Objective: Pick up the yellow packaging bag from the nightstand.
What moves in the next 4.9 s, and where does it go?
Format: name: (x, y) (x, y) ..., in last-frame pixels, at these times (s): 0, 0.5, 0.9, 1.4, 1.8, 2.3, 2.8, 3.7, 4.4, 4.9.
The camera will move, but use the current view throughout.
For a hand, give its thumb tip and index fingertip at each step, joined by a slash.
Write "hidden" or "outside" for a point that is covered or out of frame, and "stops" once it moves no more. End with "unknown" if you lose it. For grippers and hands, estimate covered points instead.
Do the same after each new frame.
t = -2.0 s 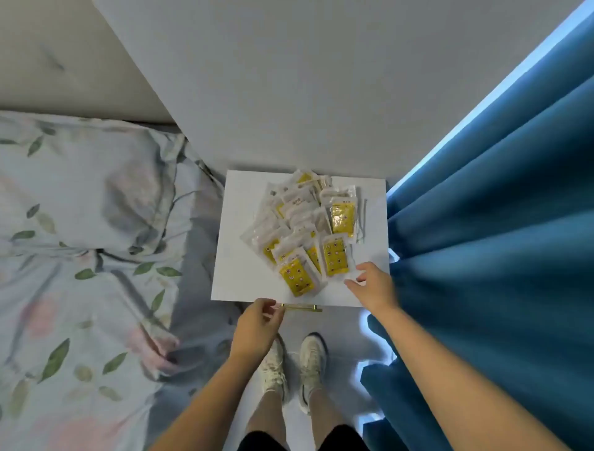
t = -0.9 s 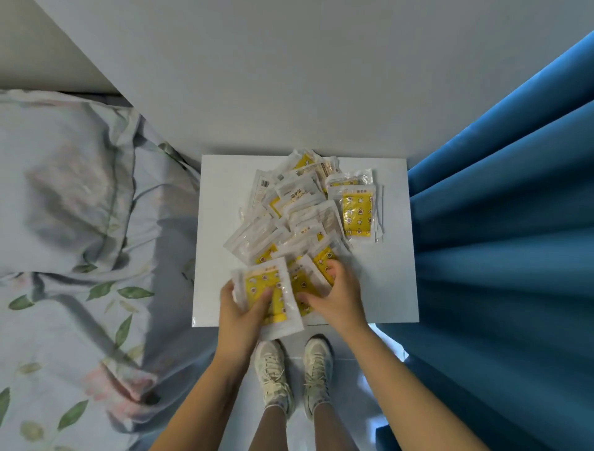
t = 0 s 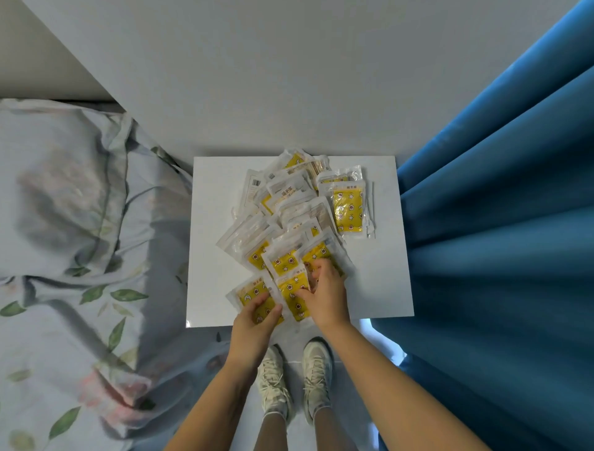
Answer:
yellow packaging bag: (256, 299) (244, 301) (249, 316) (228, 320) (232, 327) (233, 322) (200, 322) hidden hidden hidden
yellow packaging bag: (295, 293) (279, 296) (254, 293) (230, 298) (234, 304) (236, 298) (203, 295) hidden hidden hidden
yellow packaging bag: (321, 258) (321, 258) (322, 265) (331, 274) (282, 284) (289, 283) (309, 268) hidden hidden hidden
yellow packaging bag: (285, 260) (285, 260) (285, 260) (285, 260) (270, 278) (272, 275) hidden hidden hidden hidden
left hand: (280, 302)/(276, 290) (286, 306)/(278, 302) (251, 300)/(255, 292) (229, 300)/(230, 291) (233, 306)/(233, 298) (233, 301)/(234, 292) (199, 298)/(204, 285) unknown
right hand: (295, 288)/(307, 268) (288, 281)/(284, 274) (316, 268)/(347, 242) (324, 275)/(332, 268) (280, 284)/(295, 271) (285, 282)/(298, 267) (306, 262)/(317, 236) unknown

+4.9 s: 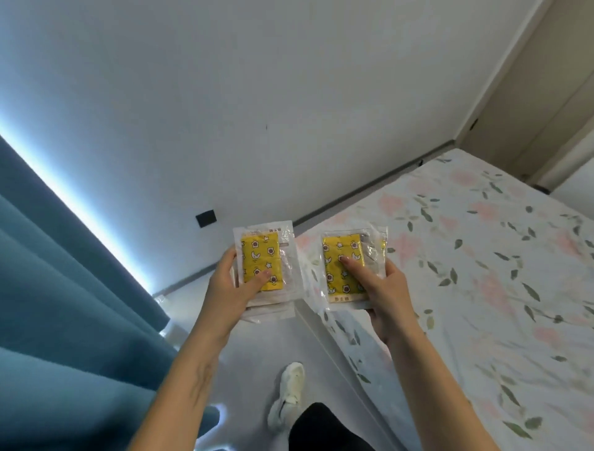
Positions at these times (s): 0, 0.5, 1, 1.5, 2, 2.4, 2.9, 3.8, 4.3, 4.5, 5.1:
yellow packaging bag: (264, 262) (232, 133) (272, 74) (346, 60) (420, 43) (456, 42) (503, 36) outside outside outside hidden
yellow packaging bag: (345, 266) (279, 132) (299, 78) (365, 56) (441, 37) (482, 38) (528, 31) outside outside outside outside
left hand: (270, 266)/(256, 243) (236, 140)/(230, 124) (274, 77)/(271, 65) (347, 60)/(347, 54) (420, 45)/(420, 38) (457, 44)/(457, 38) (503, 36)/(504, 32) (593, 35)/outside outside outside outside
right hand: (343, 262)/(352, 252) (280, 134)/(289, 136) (304, 85)/(311, 87) (369, 69)/(375, 70) (441, 50)/(447, 54) (482, 50)/(486, 52) (527, 42)/(532, 46) outside outside outside outside

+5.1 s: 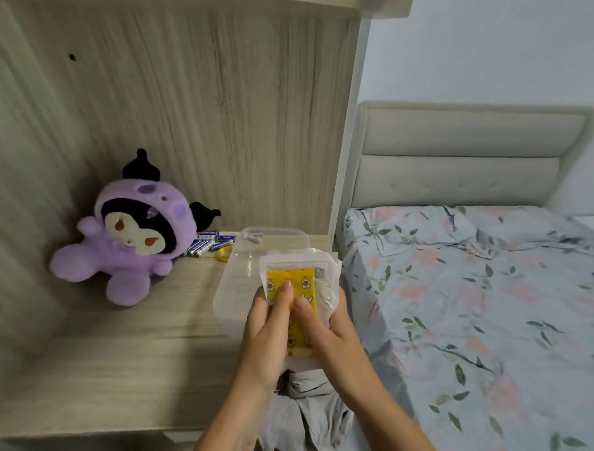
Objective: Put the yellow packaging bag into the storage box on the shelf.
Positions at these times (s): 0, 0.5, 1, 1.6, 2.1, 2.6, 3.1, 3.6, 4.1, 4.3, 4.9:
yellow packaging bag: (293, 305) (273, 244) (264, 305) (264, 308) (264, 308) hidden hidden hidden hidden hidden hidden
left hand: (291, 286)/(296, 272) (222, 274)/(213, 265) (222, 285)/(228, 279) (228, 283)/(223, 275) (472, 374)/(474, 369) unknown
right hand: (297, 299)/(302, 274) (276, 239)/(282, 230) (257, 305)/(256, 297) (275, 243)/(275, 237) outside unknown

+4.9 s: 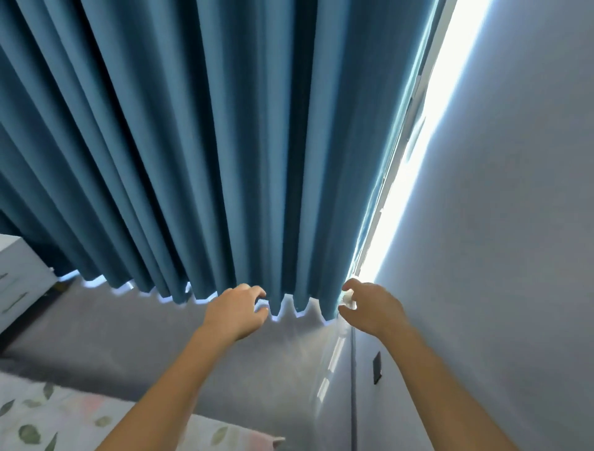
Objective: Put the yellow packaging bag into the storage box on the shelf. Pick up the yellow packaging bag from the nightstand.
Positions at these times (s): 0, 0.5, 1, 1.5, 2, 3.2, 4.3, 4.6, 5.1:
left hand: (265, 303)/(265, 289) (240, 214)/(237, 209) (132, 209)/(122, 208) outside outside outside outside outside outside
right hand: (339, 301)/(342, 285) (292, 204)/(293, 195) (180, 184)/(176, 181) (48, 171)/(40, 171) outside outside outside outside outside

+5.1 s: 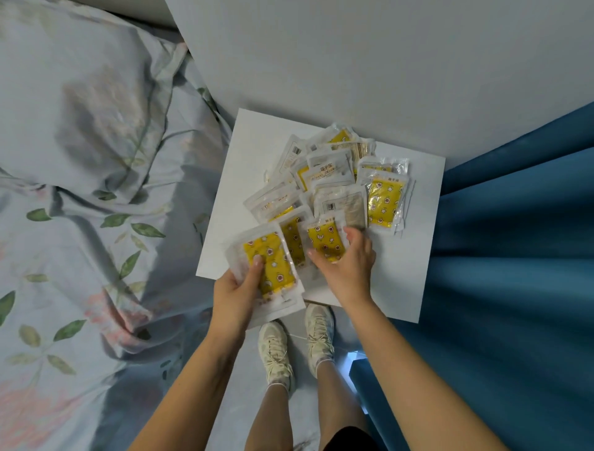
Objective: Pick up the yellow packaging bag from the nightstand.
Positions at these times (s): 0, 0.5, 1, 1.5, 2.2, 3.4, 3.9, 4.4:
packaging bag with white printed back: (265, 286) (251, 294) (250, 296) (249, 296) hidden hidden hidden hidden
yellow packaging bag: (269, 263) (255, 270) (255, 271) (255, 273) (242, 256) hidden hidden hidden
yellow packaging bag: (326, 239) (335, 240) (297, 247) (293, 242) (369, 246) hidden hidden hidden
yellow packaging bag: (294, 239) (294, 239) (294, 239) (280, 245) (340, 257) hidden hidden hidden
left hand: (259, 257)/(269, 262) (244, 265)/(253, 263) (243, 268)/(252, 267) (243, 268)/(253, 268) (228, 259)/(245, 255) unknown
right hand: (312, 250)/(338, 230) (328, 248)/(341, 241) (284, 251)/(296, 240) (280, 251)/(296, 243) (364, 239)/(358, 221) unknown

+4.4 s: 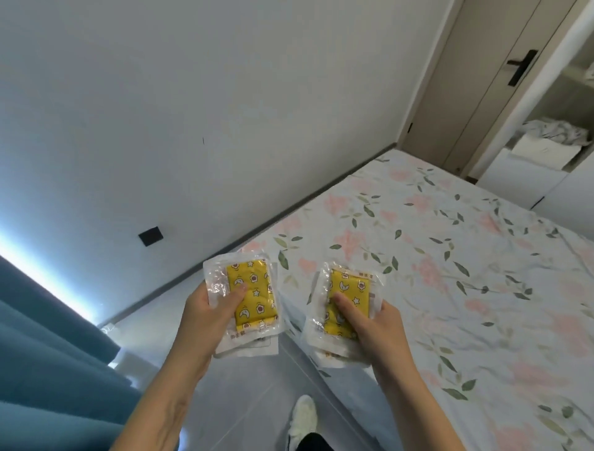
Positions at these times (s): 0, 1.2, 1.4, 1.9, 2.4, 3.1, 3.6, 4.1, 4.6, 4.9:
yellow packaging bag: (251, 295) (179, 102) (196, 99) (267, 75) (325, 55) (374, 41) (396, 44) (429, 43) (454, 45) (480, 42)
yellow packaging bag: (347, 304) (225, 103) (236, 100) (297, 82) (348, 55) (393, 44) (418, 47) (451, 44) (472, 45) (494, 38)
left hand: (240, 283)/(240, 277) (175, 98)/(178, 95) (193, 94)/(194, 92) (266, 73)/(267, 70) (324, 51)/(325, 50) (374, 38)/(375, 36) (396, 40)/(396, 39) (429, 40)/(430, 40) (454, 43)/(455, 43) (482, 40)/(483, 40)
right hand: (334, 294)/(335, 298) (218, 95)/(225, 105) (231, 94)/(235, 100) (294, 78)/(297, 82) (345, 51)/(348, 57) (391, 41)/(392, 46) (416, 43)/(418, 48) (450, 41)/(450, 45) (471, 43)/(472, 46) (494, 36)/(494, 38)

